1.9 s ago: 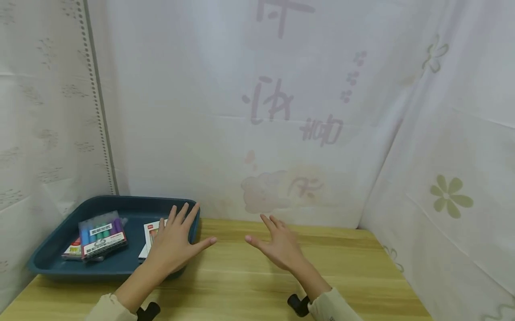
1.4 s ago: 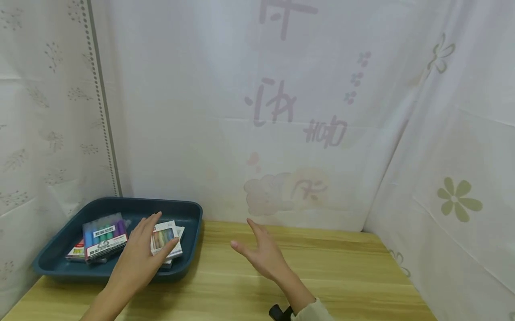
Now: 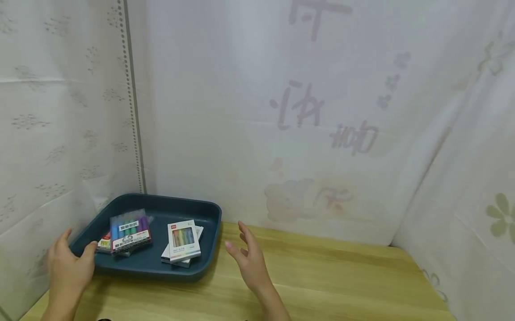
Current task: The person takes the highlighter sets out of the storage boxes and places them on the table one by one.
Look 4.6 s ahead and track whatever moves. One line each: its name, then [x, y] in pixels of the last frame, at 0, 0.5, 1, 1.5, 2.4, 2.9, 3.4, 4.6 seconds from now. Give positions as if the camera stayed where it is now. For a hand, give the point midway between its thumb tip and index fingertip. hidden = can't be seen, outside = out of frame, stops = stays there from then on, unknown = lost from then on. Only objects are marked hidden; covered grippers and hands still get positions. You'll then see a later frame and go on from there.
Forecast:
dark blue plastic tray: [150, 236] [150, 236] [150, 236] [150, 236] [147, 236] [139, 237] [132, 237] [125, 234]
white highlighter box with window: [183, 240] [183, 240] [183, 240] [184, 241] [182, 240] [175, 240] [168, 240] [158, 238]
white highlighter box with red sticker: [181, 249] [181, 249] [181, 249] [183, 251] [175, 249] [153, 250] [135, 249] [110, 241]
left hand: [84, 236] [82, 244] [79, 247] [75, 248] [78, 247] [81, 246] [82, 245] [86, 244]
right hand: [242, 231] [231, 239] [224, 246] stops

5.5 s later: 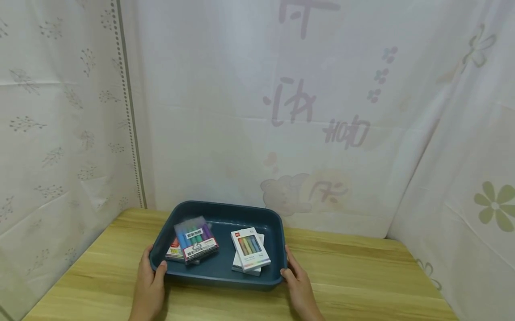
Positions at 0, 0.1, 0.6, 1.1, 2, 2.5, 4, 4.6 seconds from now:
dark blue plastic tray: [220, 244] [221, 244] [230, 246] [242, 248] stops
white highlighter box with window: [250, 249] [250, 248] [259, 249] [271, 252] stops
white highlighter box with red sticker: [246, 257] [246, 256] [256, 258] [266, 260] [266, 259] stops
left hand: [163, 252] [164, 252] [175, 253] [188, 257] [185, 243] stops
right hand: [292, 257] [292, 257] [304, 259] [318, 263] [317, 263] [316, 262] [288, 228] [278, 239]

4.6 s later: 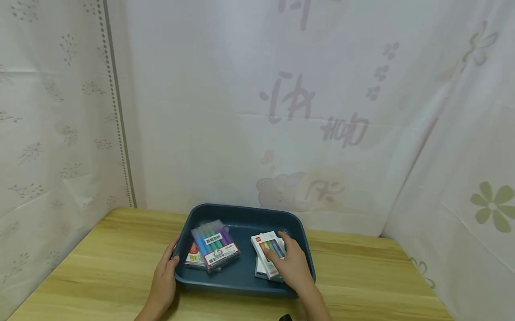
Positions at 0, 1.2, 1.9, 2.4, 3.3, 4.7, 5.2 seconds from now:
white highlighter box with window: [271, 253] [272, 253] [273, 253] [273, 253] [281, 244] [315, 239] [326, 241]
right hand: [281, 241] [283, 250] [286, 249] [286, 248] [295, 238] [333, 234] [344, 238]

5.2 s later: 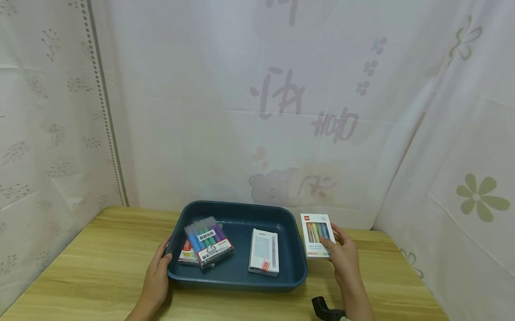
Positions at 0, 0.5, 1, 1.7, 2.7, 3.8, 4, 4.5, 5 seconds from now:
white highlighter box with window: [319, 235] [319, 240] [315, 245] [313, 250] [312, 252] stops
right hand: [336, 232] [338, 236] [333, 242] [329, 245] [326, 249] [326, 249] stops

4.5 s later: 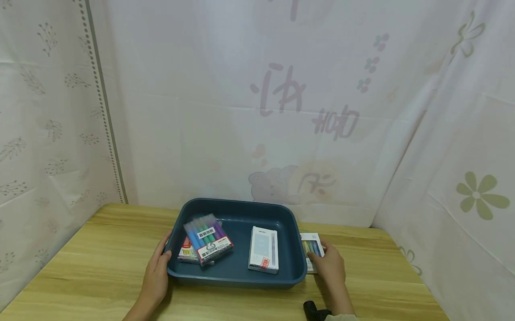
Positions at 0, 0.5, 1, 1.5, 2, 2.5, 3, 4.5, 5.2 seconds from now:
right hand: [325, 248] [325, 251] [326, 249] [326, 239] [320, 234] [307, 234] [302, 231] [278, 240] [272, 244]

